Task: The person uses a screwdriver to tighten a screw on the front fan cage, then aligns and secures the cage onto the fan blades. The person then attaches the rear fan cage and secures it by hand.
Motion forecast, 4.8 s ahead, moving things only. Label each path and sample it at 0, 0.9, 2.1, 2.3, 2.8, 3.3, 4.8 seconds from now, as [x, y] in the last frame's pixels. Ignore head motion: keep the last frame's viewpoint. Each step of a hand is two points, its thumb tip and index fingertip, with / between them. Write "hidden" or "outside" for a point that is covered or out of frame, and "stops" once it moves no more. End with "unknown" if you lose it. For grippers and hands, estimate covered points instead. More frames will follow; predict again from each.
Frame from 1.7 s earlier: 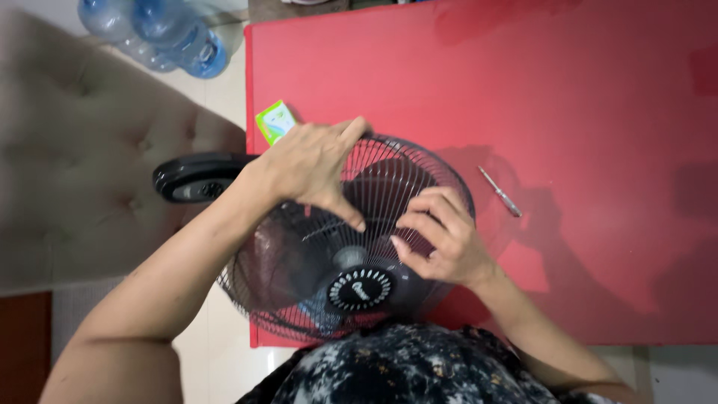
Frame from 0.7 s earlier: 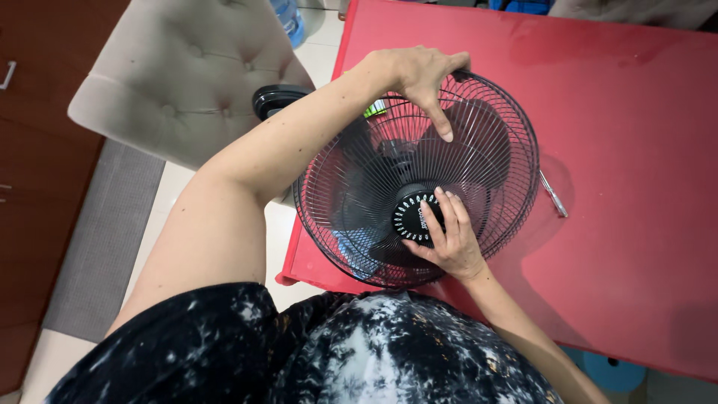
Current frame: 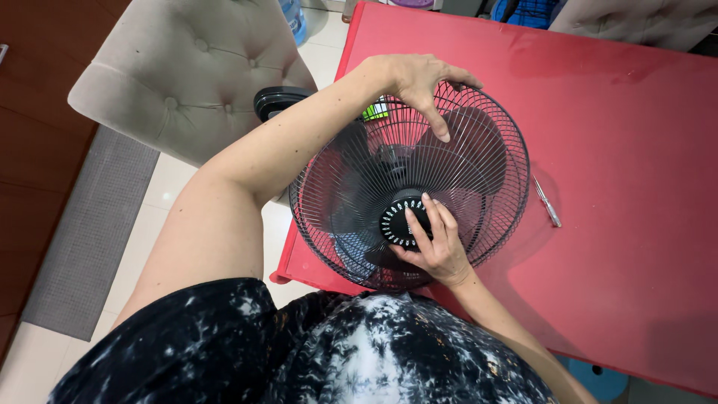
black wire front fan cage: [408, 191] [410, 180] [409, 176] [409, 176] [410, 174] [412, 178] [412, 189]
black fan body with blades: [387, 166] [388, 158] [382, 152] [383, 152] [386, 152] [386, 160] [388, 175]
left hand: [437, 142]/[477, 82] [430, 143]/[477, 80] [430, 139]/[468, 66] [429, 141]/[465, 67] [426, 143]/[470, 58] [343, 182]/[282, 97] [350, 211]/[289, 152]

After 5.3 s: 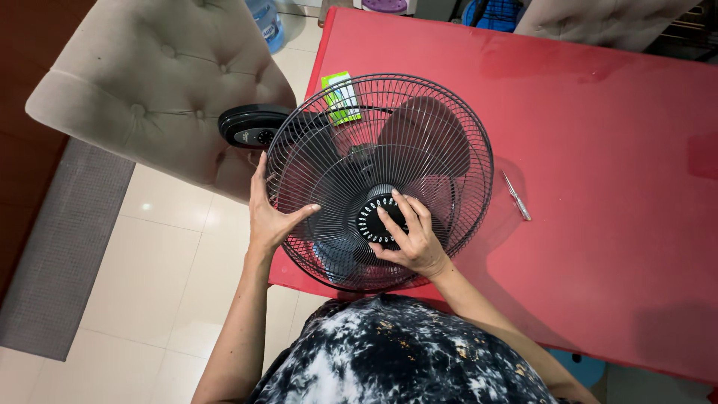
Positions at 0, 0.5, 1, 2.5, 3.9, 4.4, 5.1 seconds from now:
black wire front fan cage: [380, 185] [380, 185] [380, 186] [381, 181] [409, 173] [409, 172] [396, 181]
black retaining ring with white clip: [379, 109] [379, 109] [379, 109] [379, 109] [462, 85] [449, 87] [445, 88]
black fan body with blades: [358, 172] [358, 173] [358, 173] [359, 165] [387, 151] [388, 150] [380, 164]
left hand: [320, 209]/[260, 153] [320, 206]/[261, 156] [334, 204]/[261, 135] [387, 157]/[402, 75] [404, 158]/[400, 82] [410, 162]/[408, 78] [357, 89]/[361, 83]
right hand: [373, 242]/[380, 209] [375, 241]/[381, 208] [374, 242]/[380, 208] [369, 242]/[375, 210] [480, 109]/[478, 93] [465, 111]/[460, 95] [468, 112]/[460, 98]

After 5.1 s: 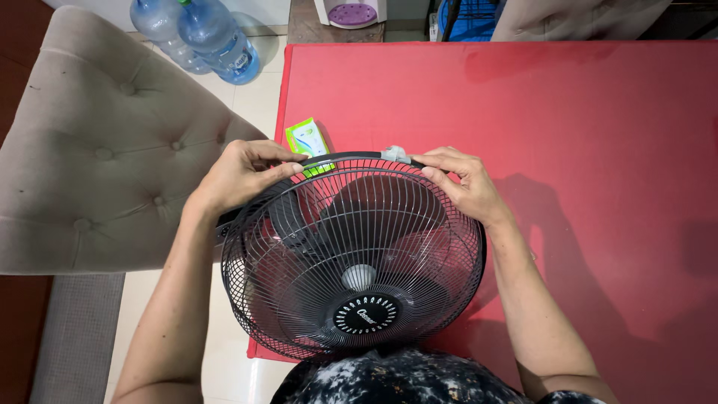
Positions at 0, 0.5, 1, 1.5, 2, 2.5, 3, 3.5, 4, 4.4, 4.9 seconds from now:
black wire front fan cage: [355, 264] [352, 257] [346, 257] [334, 262] [329, 261] [328, 263] [330, 265] [339, 259] [338, 258] [330, 272] [331, 276]
black retaining ring with white clip: [394, 155] [395, 152] [387, 150] [342, 152] [330, 153] [327, 155] [326, 154] [329, 149] [332, 146] [367, 152] [376, 161]
black fan body with blades: [334, 247] [331, 243] [325, 243] [312, 244] [309, 245] [307, 246] [309, 250] [317, 246] [316, 244] [302, 258] [300, 259]
left hand: [295, 169]/[301, 159] [298, 173]/[301, 156] [294, 174]/[299, 156] [264, 190]/[268, 172] [235, 217]/[235, 201] [228, 245]/[225, 224] [229, 257]/[221, 239] [242, 288]/[241, 277] [239, 296]/[238, 286] [293, 182]/[279, 142] [359, 165]/[358, 152]
right hand: [424, 173]/[414, 158] [426, 169]/[416, 155] [383, 158]/[377, 130] [339, 159]/[332, 148] [337, 157]/[334, 147] [339, 158]/[334, 146] [340, 159]/[336, 146] [341, 154]/[338, 144] [340, 151]/[338, 142] [369, 130]/[363, 123] [458, 147]/[461, 131]

